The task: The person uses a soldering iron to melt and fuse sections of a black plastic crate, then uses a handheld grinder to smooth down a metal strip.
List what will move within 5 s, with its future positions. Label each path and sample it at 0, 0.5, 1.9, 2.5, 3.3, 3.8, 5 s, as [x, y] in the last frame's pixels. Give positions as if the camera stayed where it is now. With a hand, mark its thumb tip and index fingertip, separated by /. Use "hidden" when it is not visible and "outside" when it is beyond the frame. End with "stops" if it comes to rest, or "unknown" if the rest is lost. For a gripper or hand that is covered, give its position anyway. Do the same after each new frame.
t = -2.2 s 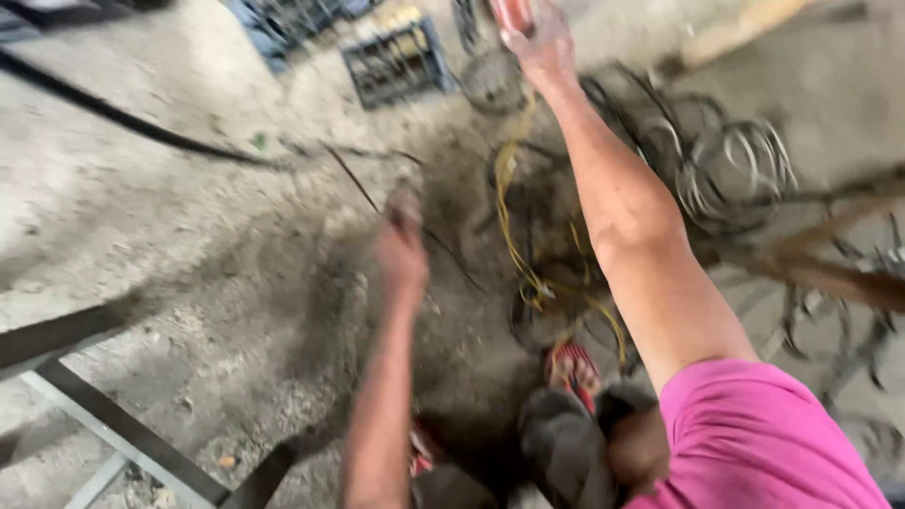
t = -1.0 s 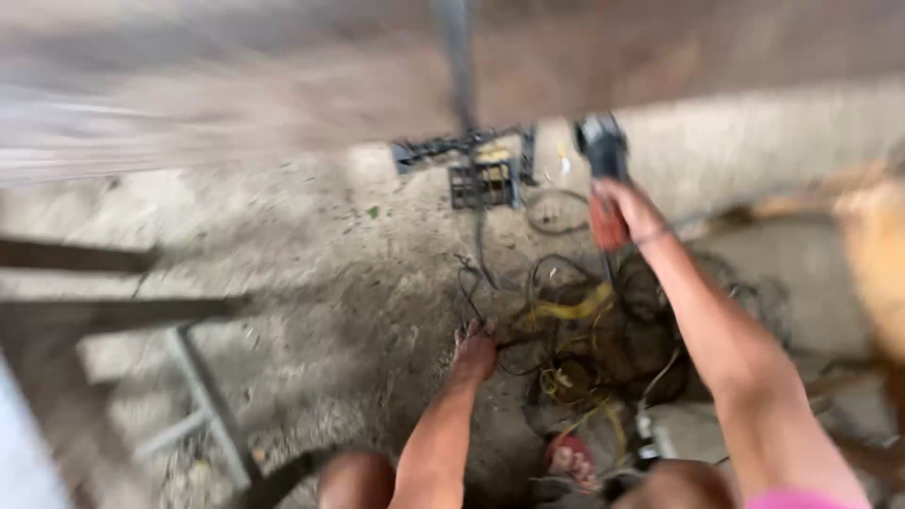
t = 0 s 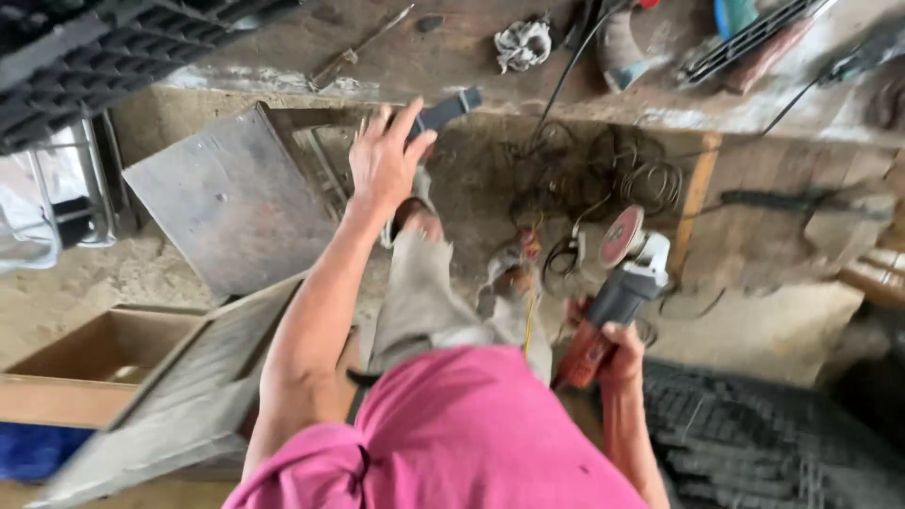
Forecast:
red and grey angle grinder: [615, 300] [509, 217] [520, 165] [441, 183] [432, 171] [438, 166] [448, 155]
flat dark strip: [438, 115] [435, 92] [406, 99] [395, 97] [394, 96] [395, 99] [395, 107]
left hand: [431, 131]/[415, 95] [423, 124]/[412, 78] [423, 239]/[433, 200] [386, 103]/[382, 92] [390, 102]/[382, 106] [390, 106]/[384, 105] [390, 111]/[387, 110]
right hand: [607, 319]/[590, 295] [482, 249]/[507, 219] [499, 178]/[522, 168] [411, 208]/[458, 186] [404, 200]/[452, 172] [415, 198]/[463, 167] [445, 192]/[484, 153]

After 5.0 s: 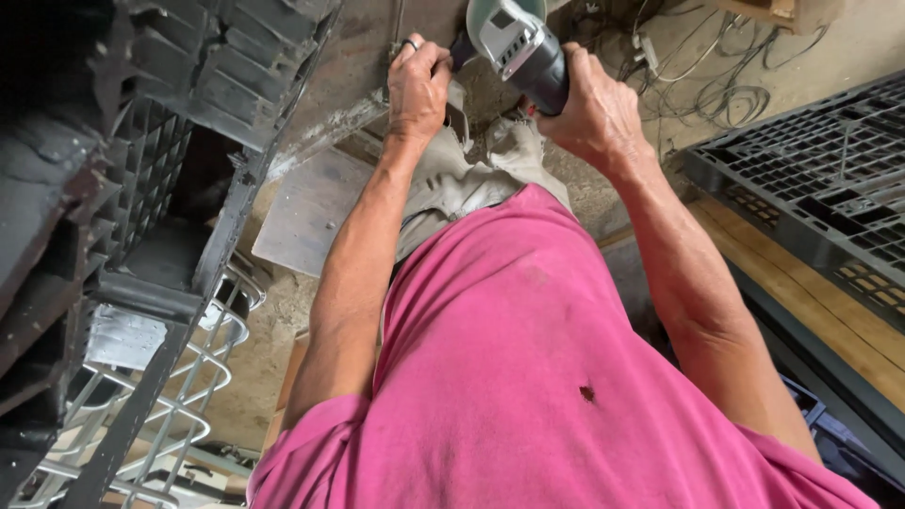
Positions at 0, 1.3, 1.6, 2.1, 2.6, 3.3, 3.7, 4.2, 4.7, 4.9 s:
red and grey angle grinder: [534, 68] [545, 75] [540, 71] [550, 79] [564, 72] [540, 80] [556, 76] [590, 77] [580, 72] [572, 76]
flat dark strip: [461, 51] [463, 14] [463, 12] [467, 9] [472, 8] [465, 11] [476, 9] stops
left hand: [448, 57]/[444, 58] [438, 9]/[440, 11] stops
right hand: [549, 109]/[575, 41] [538, 124]/[573, 62] [529, 122]/[568, 57] [534, 128]/[574, 71] [546, 122]/[589, 66] [537, 133]/[566, 74] [543, 126]/[577, 73] [571, 127]/[608, 81] [565, 121]/[606, 63] [559, 122]/[600, 63]

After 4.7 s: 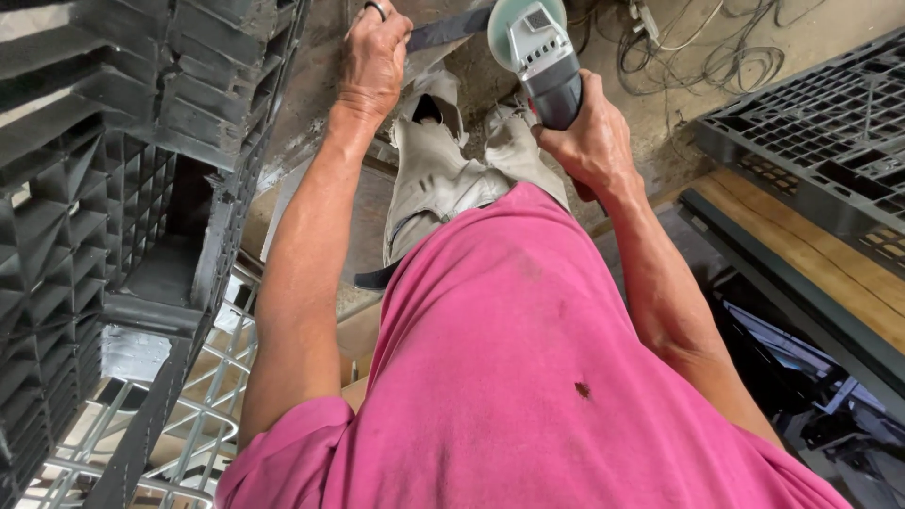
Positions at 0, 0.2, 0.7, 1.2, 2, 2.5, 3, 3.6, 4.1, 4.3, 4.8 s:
red and grey angle grinder: [552, 82] [544, 87] [535, 97] [549, 98] [552, 74] [536, 90] [541, 97] [523, 78] [510, 77] [555, 83] [547, 100]
right hand: [540, 133]/[578, 71] [533, 135]/[572, 71] [525, 146]/[560, 88] [536, 151]/[573, 94] [535, 127]/[574, 66] [529, 141]/[566, 79] [532, 148]/[568, 90] [518, 132]/[554, 67] [507, 132]/[541, 63] [538, 139]/[574, 80] [534, 149]/[572, 93]

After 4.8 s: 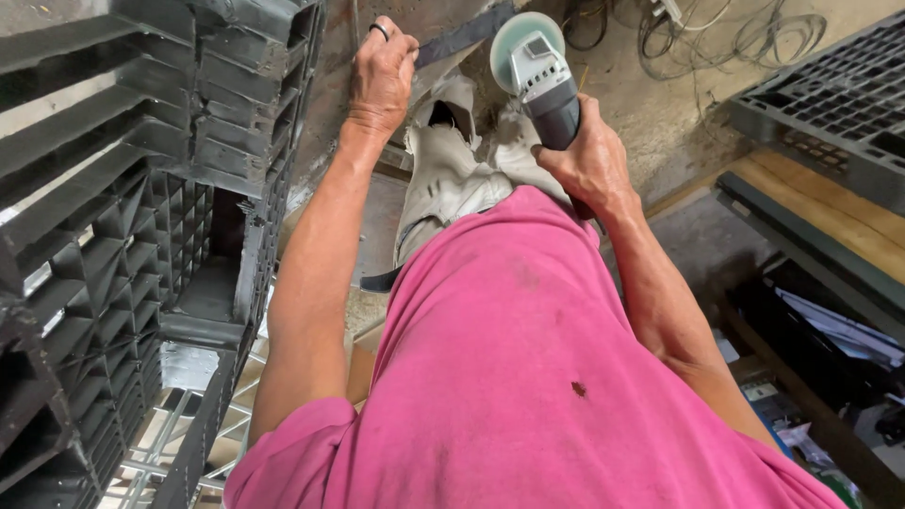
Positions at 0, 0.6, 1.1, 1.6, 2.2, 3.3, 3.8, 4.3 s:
red and grey angle grinder: [550, 103] [542, 100] [556, 97] [582, 91] [539, 79] [607, 111] [566, 87] [530, 79]
left hand: [412, 52]/[412, 44] [416, 50]/[416, 42] [418, 48]/[420, 43] [420, 50]/[419, 42] [428, 49]/[427, 40] [420, 19]/[416, 6] [433, 88]/[438, 84] [440, 84]/[447, 92]
right hand: [539, 153]/[576, 94] [542, 151]/[569, 88] [556, 150]/[579, 84] [583, 141]/[607, 70] [545, 131]/[570, 59] [584, 160]/[622, 104] [552, 141]/[585, 80] [532, 130]/[559, 53]

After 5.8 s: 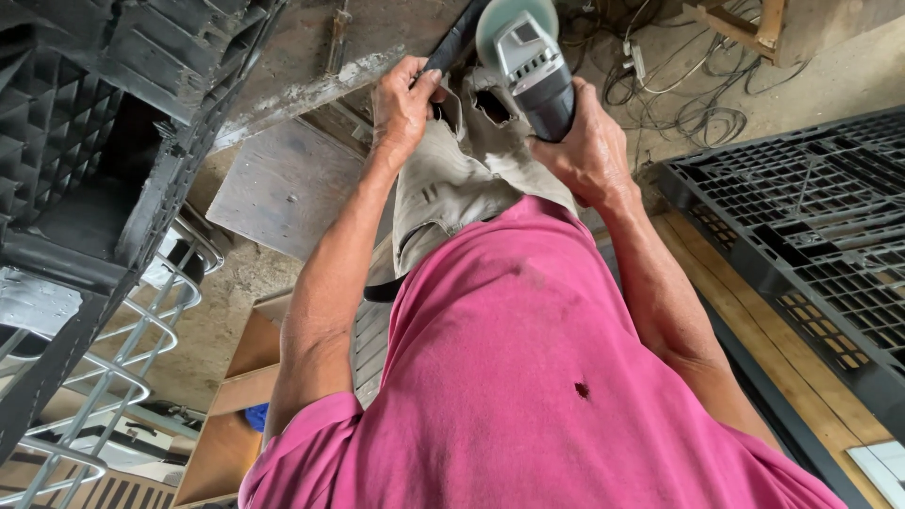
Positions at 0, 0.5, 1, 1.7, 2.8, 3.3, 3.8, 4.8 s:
red and grey angle grinder: [542, 93] [536, 94] [540, 92] [558, 95] [530, 91] [530, 80] [572, 84] [529, 80]
flat dark strip: [455, 38] [451, 49] [450, 49] [451, 41] [447, 52] [448, 54] [438, 28] [441, 40]
left hand: [437, 72]/[440, 74] [433, 78]/[438, 80] [433, 78]/[438, 81] [430, 79]/[430, 70] [429, 72]/[436, 82] [434, 72]/[439, 75] [421, 65]/[414, 26] [423, 60]/[420, 47]
right hand: [538, 143]/[573, 81] [526, 146]/[565, 81] [527, 144]/[568, 83] [538, 144]/[582, 89] [525, 144]/[561, 80] [526, 132]/[565, 64] [545, 137]/[590, 82] [523, 132]/[565, 65]

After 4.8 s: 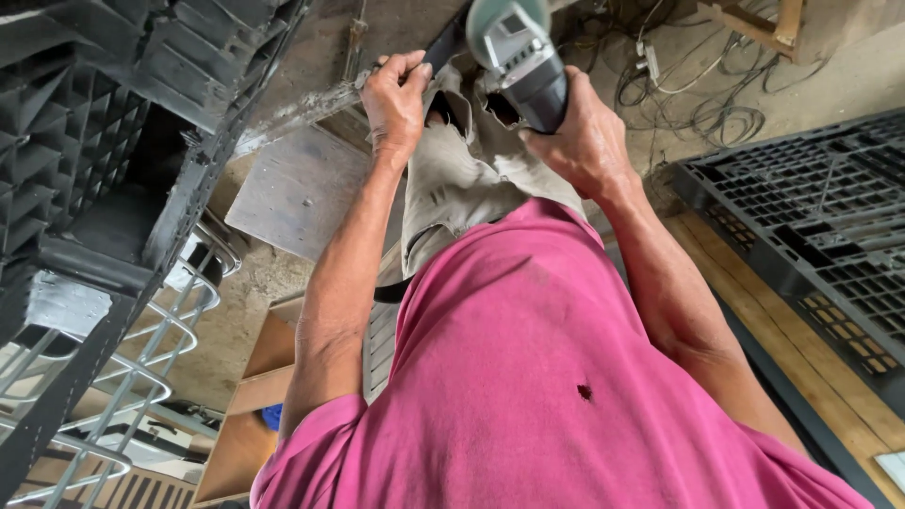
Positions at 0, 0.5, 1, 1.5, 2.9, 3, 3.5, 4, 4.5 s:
red and grey angle grinder: [533, 82] [537, 78] [529, 84] [529, 80] [548, 92] [549, 95] [526, 96] [565, 81] [551, 90]
right hand: [528, 134]/[569, 66] [537, 128]/[575, 65] [531, 135]/[571, 63] [528, 137]/[564, 65] [539, 147]/[578, 83] [539, 149]/[578, 86] [524, 150]/[561, 80] [556, 137]/[599, 71] [540, 143]/[581, 78]

